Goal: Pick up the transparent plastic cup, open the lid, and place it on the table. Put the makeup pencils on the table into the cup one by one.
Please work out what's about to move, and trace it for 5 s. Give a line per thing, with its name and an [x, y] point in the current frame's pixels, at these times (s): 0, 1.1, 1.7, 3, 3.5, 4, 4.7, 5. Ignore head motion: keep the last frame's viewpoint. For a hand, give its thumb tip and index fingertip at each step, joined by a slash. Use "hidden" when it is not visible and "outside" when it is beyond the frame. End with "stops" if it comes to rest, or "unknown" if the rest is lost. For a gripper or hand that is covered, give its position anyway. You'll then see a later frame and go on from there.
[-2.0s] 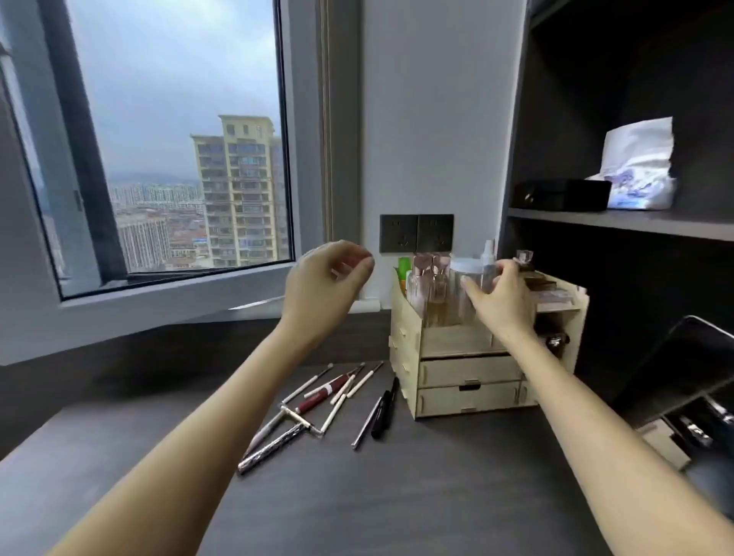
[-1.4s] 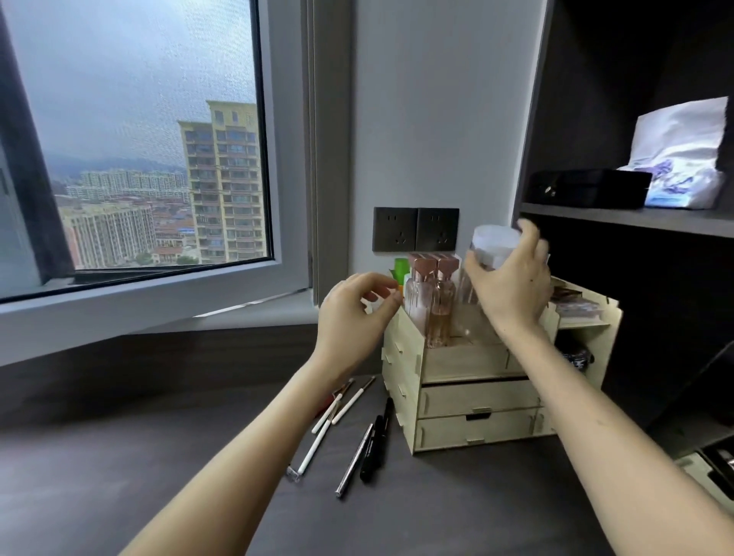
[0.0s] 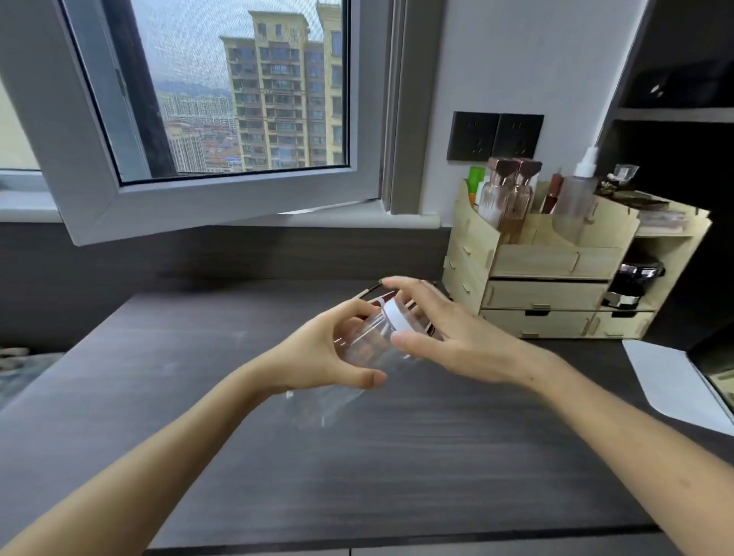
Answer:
clear plastic cup: [350, 361] [304, 306] [309, 304] [254, 306] [271, 319] [295, 315] [277, 314] [279, 314]
white round lid: [400, 320] [432, 377] stops
thick black makeup pen: [436, 331] [436, 331] [433, 302] [268, 318] [274, 329] hidden hidden hidden
patterned silver makeup pen: [334, 342] [334, 342] [334, 342] [334, 342] [341, 312] [290, 310] [284, 320] [286, 318]
pale pink makeup pen: [318, 345] [318, 345] [318, 345] [318, 345] [318, 345] [318, 345] [318, 345] [327, 306]
left hand: [386, 380]/[389, 324] [332, 311]/[288, 268] [335, 323]/[297, 274] [278, 297]/[235, 270] [294, 320]/[256, 283] [320, 336]/[295, 285] [304, 325]/[269, 282] [304, 327]/[271, 283]
right hand: [386, 322]/[375, 288] [430, 323]/[448, 336] [430, 306]/[434, 322] [357, 361]/[346, 345] [374, 310]/[359, 310] [292, 290]/[284, 279] [352, 349]/[345, 349] [359, 287]/[358, 293]

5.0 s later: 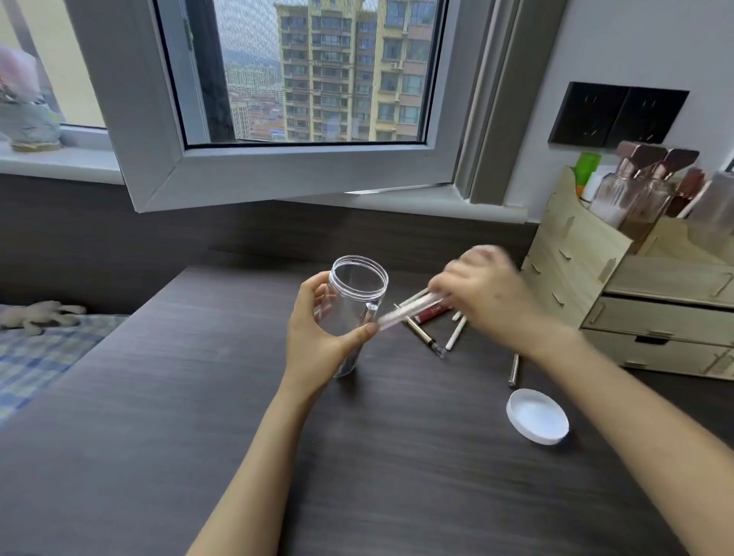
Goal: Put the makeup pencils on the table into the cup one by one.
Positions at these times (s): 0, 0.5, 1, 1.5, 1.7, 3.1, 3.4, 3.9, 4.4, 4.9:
clear plastic cup: [351, 313] [364, 309] stops
pale pink makeup pen: [409, 311] [377, 315] [389, 329] [386, 326] [388, 326] [391, 330] hidden hidden hidden hidden
thin black makeup pencil: hidden hidden hidden [528, 300] [535, 261] [375, 320] [377, 315] [381, 306] [382, 303] [384, 298]
slim silver makeup pencil: [515, 369] [515, 369] [515, 369] [515, 369] [515, 369] [487, 242] [393, 309] [376, 324] hidden hidden
gold makeup pen with clear cap: [422, 335] [422, 335] [422, 335] [422, 335] [422, 335] [422, 335] [422, 335] [422, 335] [427, 305] [399, 292]
left hand: [378, 331]/[345, 277] [394, 335]/[364, 277] stops
right hand: [444, 290]/[439, 296] [392, 292]/[379, 281] [524, 311]/[522, 325] [534, 327]/[532, 331] [497, 274]/[498, 272] [501, 221]/[531, 185] [389, 285]/[391, 273] [424, 312]/[432, 321] [425, 301]/[426, 291] [385, 293]/[379, 294]

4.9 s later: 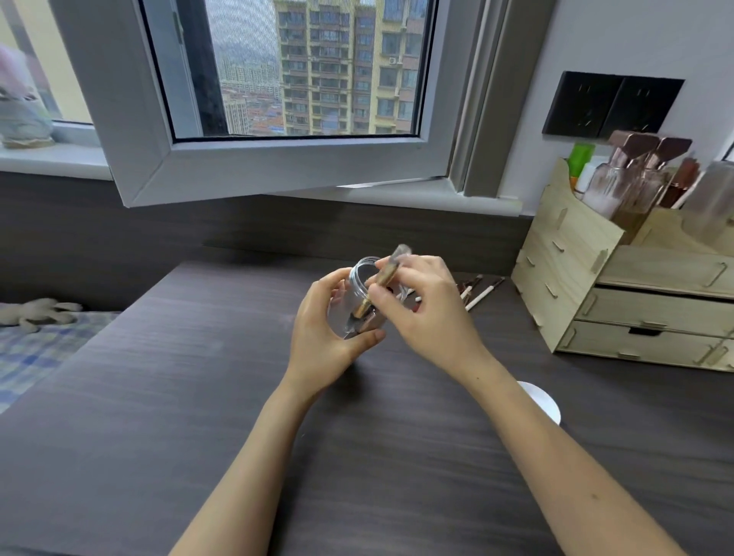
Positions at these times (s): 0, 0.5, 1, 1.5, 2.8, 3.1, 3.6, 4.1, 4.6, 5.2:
thin black makeup pencil: [373, 291] [375, 287] [384, 291] [388, 296] [387, 289] [391, 292] [390, 291] [390, 291] [389, 290] [386, 286]
gold makeup pen with clear cap: [382, 282] [365, 312] [369, 312] hidden hidden hidden hidden hidden hidden hidden
dark red makeup tube: [435, 301] [435, 301] [435, 301] [484, 250] [364, 312] [365, 316] [368, 324] [366, 314] stops
white makeup brush: [453, 323] [453, 323] [453, 323] [453, 323] [462, 331] [488, 283] [390, 295] hidden hidden hidden
white makeup brush: [484, 293] [484, 293] [484, 293] [484, 293] [484, 293] [484, 293] [484, 293] [492, 309] [493, 277] [369, 298]
right hand: [373, 285]/[369, 286] [436, 255]/[418, 250] [454, 312]/[451, 312] [483, 259]/[483, 239] [467, 326]/[462, 338] [474, 291]/[468, 299] [376, 289]/[378, 305] [493, 295]/[503, 294] [486, 289]/[484, 292] [365, 279]/[360, 292]

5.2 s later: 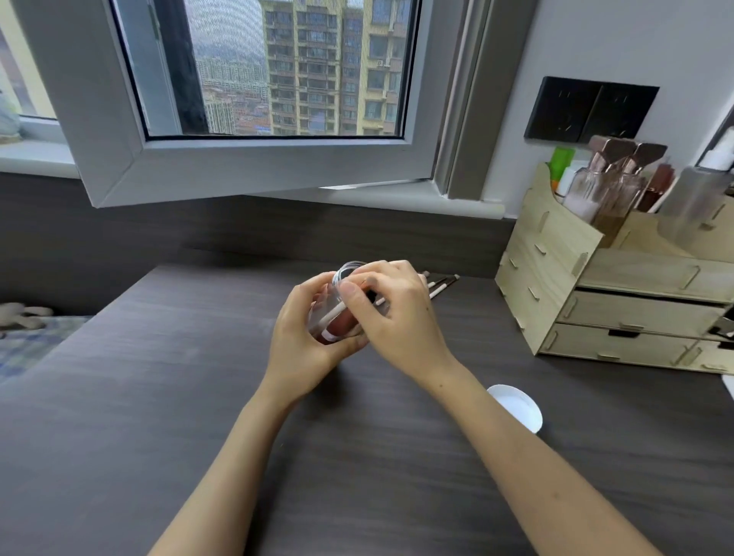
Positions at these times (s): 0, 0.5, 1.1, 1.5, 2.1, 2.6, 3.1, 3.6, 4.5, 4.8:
thin black makeup pencil: [367, 290] [365, 286] [367, 288] [361, 285] [353, 280] [354, 279] [375, 291] [361, 284] [357, 283] [367, 288]
dark red makeup tube: [341, 323] [338, 314] [340, 314] [341, 317] [331, 308] [331, 308] [346, 319] [336, 313] [335, 312] [340, 318]
white makeup brush: [443, 285] [427, 298] [454, 274] [355, 267] hidden hidden hidden hidden hidden hidden
white makeup brush: [416, 290] [416, 290] [416, 290] [416, 290] [416, 290] [399, 301] [347, 275] hidden hidden hidden
white makeup brush: [397, 283] [397, 283] [397, 283] [397, 283] [397, 283] [397, 283] [397, 283] [397, 283] [392, 239] [346, 276]
right hand: [344, 283]/[341, 296] [428, 284]/[439, 286] [450, 289]/[447, 291] [340, 260]/[347, 280] [425, 293]/[414, 281] [433, 299]/[434, 312] [416, 278]/[371, 268] [399, 216]/[387, 233] [425, 259]/[420, 263] [405, 261]/[370, 261]

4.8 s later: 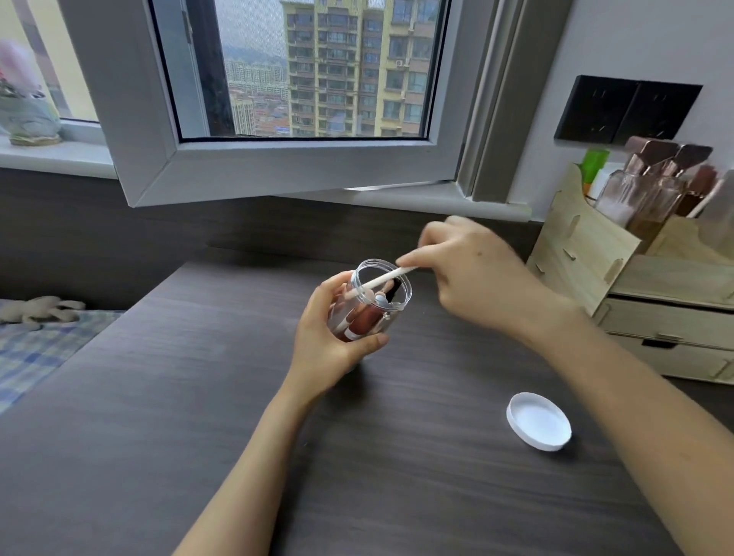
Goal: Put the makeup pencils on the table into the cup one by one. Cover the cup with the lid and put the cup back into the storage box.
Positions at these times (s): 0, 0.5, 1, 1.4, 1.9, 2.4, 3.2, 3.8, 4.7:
clear plastic cup: [368, 305] [368, 318] [416, 344] [416, 351] [414, 352] [413, 351] [581, 254] outside [722, 213]
white round lid: [539, 422] [539, 422] [509, 367] [440, 294] [440, 298] [431, 295] [680, 151] outside outside
thin black makeup pencil: [392, 291] [390, 287] [438, 302] hidden hidden hidden hidden hidden hidden
dark red makeup tube: [365, 320] [366, 318] [408, 341] [406, 344] [406, 346] [406, 344] [555, 234] [721, 193] [698, 204]
left hand: [390, 338]/[360, 273] [392, 340]/[366, 279] [435, 364]/[411, 296] [439, 362]/[410, 298] [439, 360]/[410, 302] [439, 361]/[409, 304] [619, 263]/[577, 185] [675, 182]/outside [686, 177]/outside
right hand: [432, 264]/[396, 264] [472, 359]/[466, 322] [474, 374]/[467, 335] [428, 308]/[451, 291] [419, 296]/[429, 243] [409, 309]/[411, 250] [548, 299]/[577, 236] [682, 232]/outside [665, 240]/[715, 239]

